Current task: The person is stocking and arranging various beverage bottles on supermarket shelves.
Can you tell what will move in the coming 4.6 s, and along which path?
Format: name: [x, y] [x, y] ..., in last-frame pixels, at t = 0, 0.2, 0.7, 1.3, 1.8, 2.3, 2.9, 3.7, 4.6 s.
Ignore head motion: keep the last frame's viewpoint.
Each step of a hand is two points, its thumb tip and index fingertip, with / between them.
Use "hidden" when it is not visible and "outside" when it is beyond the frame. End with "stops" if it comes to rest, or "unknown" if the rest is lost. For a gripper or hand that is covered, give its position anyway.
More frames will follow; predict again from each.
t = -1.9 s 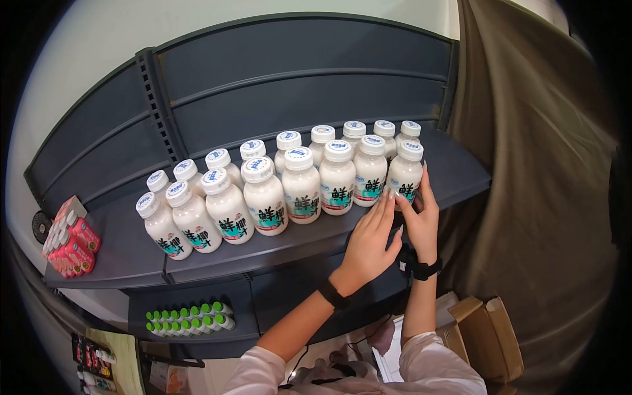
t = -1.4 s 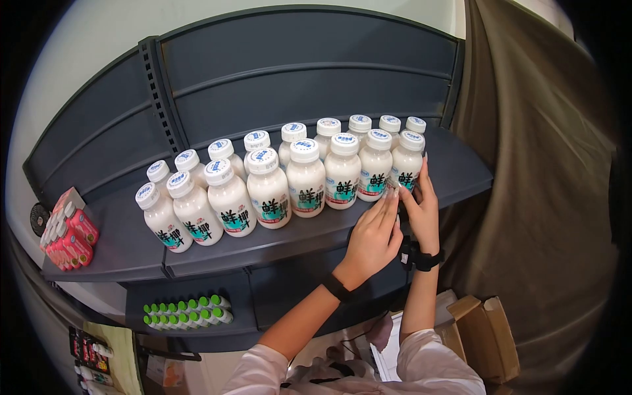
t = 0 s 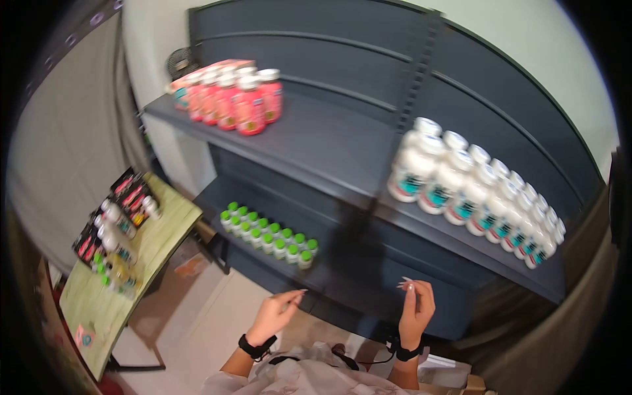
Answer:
small white coconut drink bottle: [152, 207] [152, 207] [152, 207] [152, 207] [150, 208] [153, 207] [155, 202] [210, 251] [516, 293]
left hand: [298, 300]/[303, 291] [224, 304]/[228, 297] [153, 309]/[154, 303] [139, 252]/[141, 251] [148, 213]/[144, 209] [154, 215]/[149, 207] [162, 216]/[152, 204] [219, 283]/[215, 256] [486, 315]/[508, 275]
right hand: [410, 288]/[408, 285] [310, 278]/[308, 273] [178, 262]/[173, 253] [152, 208]/[150, 203] [152, 207]/[144, 199] [151, 204]/[147, 196] [146, 192]/[151, 184] [207, 273]/[215, 233] [489, 307]/[528, 288]

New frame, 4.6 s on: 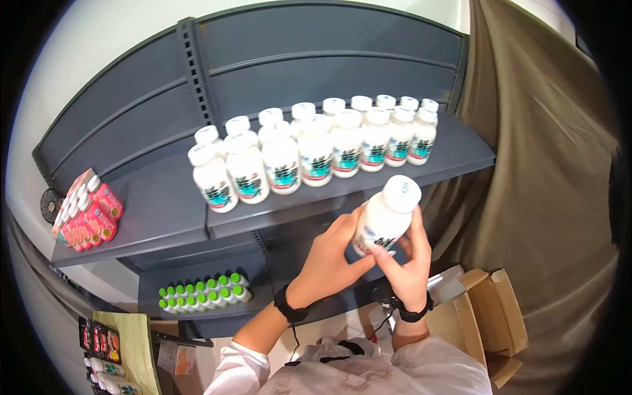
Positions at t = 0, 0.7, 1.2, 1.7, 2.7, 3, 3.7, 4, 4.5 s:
small white coconut drink bottle: [385, 217] [454, 148] [443, 136] [443, 136] [416, 166] [401, 182] stops
left hand: [375, 255]/[368, 204] [449, 186]/[438, 149] [448, 200]/[439, 167] [335, 296]/[337, 277] outside outside outside outside outside
right hand: [371, 246]/[409, 197] [447, 161]/[466, 138] [440, 149]/[453, 128] [438, 150]/[451, 135] [312, 336]/[296, 345] [254, 363]/[249, 368] outside outside outside

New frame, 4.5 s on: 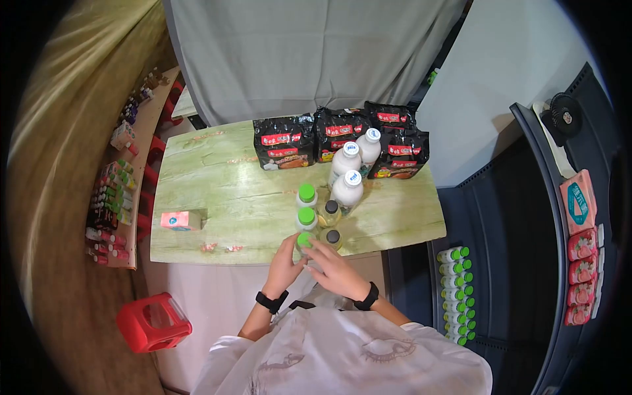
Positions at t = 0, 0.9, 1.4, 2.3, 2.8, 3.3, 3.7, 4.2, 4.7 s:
green-capped bottle: [304, 246] [300, 265] [344, 344] [425, 390] [462, 391] [461, 381] [458, 376] [460, 374] [465, 379]
left hand: [306, 258]/[299, 233] [314, 275]/[295, 259] [354, 353]/[344, 339] [420, 394]/[430, 385] outside/[469, 386] [450, 384]/[457, 371] [447, 383]/[452, 370] [448, 384]/[452, 369] [439, 376]/[442, 367]
right hand: [311, 270]/[305, 248] [311, 280]/[307, 255] [344, 359]/[354, 341] outside/[436, 386] [458, 393]/[467, 388] [460, 381]/[467, 378] [457, 376]/[464, 374] [458, 373]/[465, 372] [460, 378]/[477, 368]

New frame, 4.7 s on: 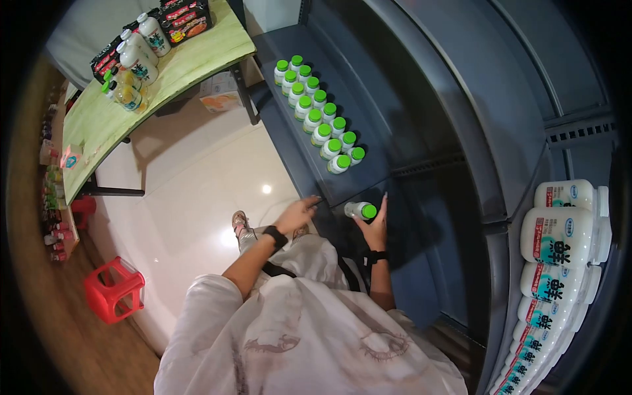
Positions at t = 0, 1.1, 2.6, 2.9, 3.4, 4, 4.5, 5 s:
green-capped bottle: [111, 93] [111, 93] [108, 94] [107, 101] [94, 130] [156, 187] [250, 216] [381, 209]
left hand: [313, 211]/[317, 200] [115, 201]/[119, 195] [114, 97]/[107, 92] [113, 100]/[106, 101] [102, 129]/[92, 127] [160, 195]/[151, 176] [249, 232]/[248, 207] [373, 226]/[387, 198]
right hand: [357, 214]/[384, 196] [198, 148]/[199, 129] [105, 94]/[100, 88] [105, 102]/[100, 96] [88, 129]/[84, 117] [142, 187]/[148, 164] [242, 223]/[257, 205] [377, 212]/[397, 201]

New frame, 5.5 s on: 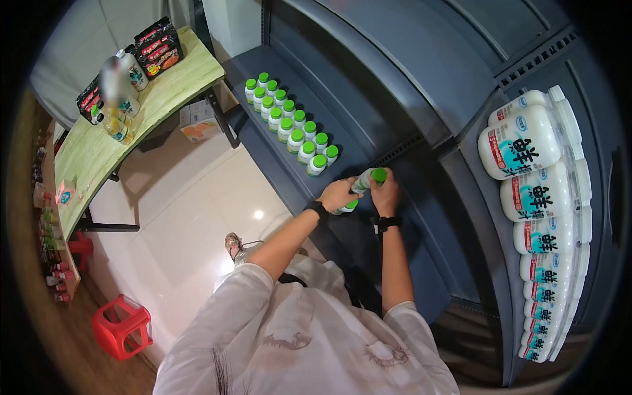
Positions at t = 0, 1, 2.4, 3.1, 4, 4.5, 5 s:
green-capped bottle: [368, 180] [360, 193] stops
left hand: [361, 195]/[360, 178] [352, 203]/[351, 192] [352, 203]/[343, 198] [246, 209]/[250, 205] [185, 209]/[191, 204] [128, 211]/[133, 206] [88, 155]/[91, 151]
right hand: [369, 177]/[382, 169] [357, 195]/[367, 188] [356, 193]/[366, 184] [363, 211]/[371, 203] [275, 211]/[280, 207] [192, 185]/[195, 180] [121, 140]/[124, 136]

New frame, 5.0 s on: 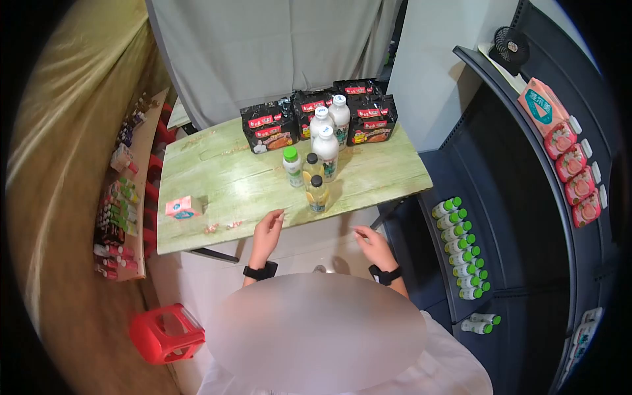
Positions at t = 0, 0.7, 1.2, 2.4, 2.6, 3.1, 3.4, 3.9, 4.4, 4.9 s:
green-capped bottle: [293, 167] [292, 159] [284, 167] [343, 259] [372, 283] [454, 316] [497, 322] [523, 313] [508, 308] [496, 312]
left hand: [281, 218]/[282, 211] [296, 169]/[289, 150] [290, 174]/[283, 162] [353, 262]/[334, 226] [380, 286]/[368, 253] [461, 322]/[469, 295] [500, 331]/[509, 309] [523, 322]/[530, 305] [500, 326]/[496, 310] [490, 332]/[490, 317]
right hand: [355, 235]/[354, 227] [276, 180]/[280, 160] [281, 171]/[282, 155] [351, 248]/[346, 227] [379, 278]/[378, 253] [466, 316]/[474, 296] [507, 324]/[514, 312] [527, 315]/[534, 308] [512, 307]/[520, 303] [499, 311]/[506, 308]

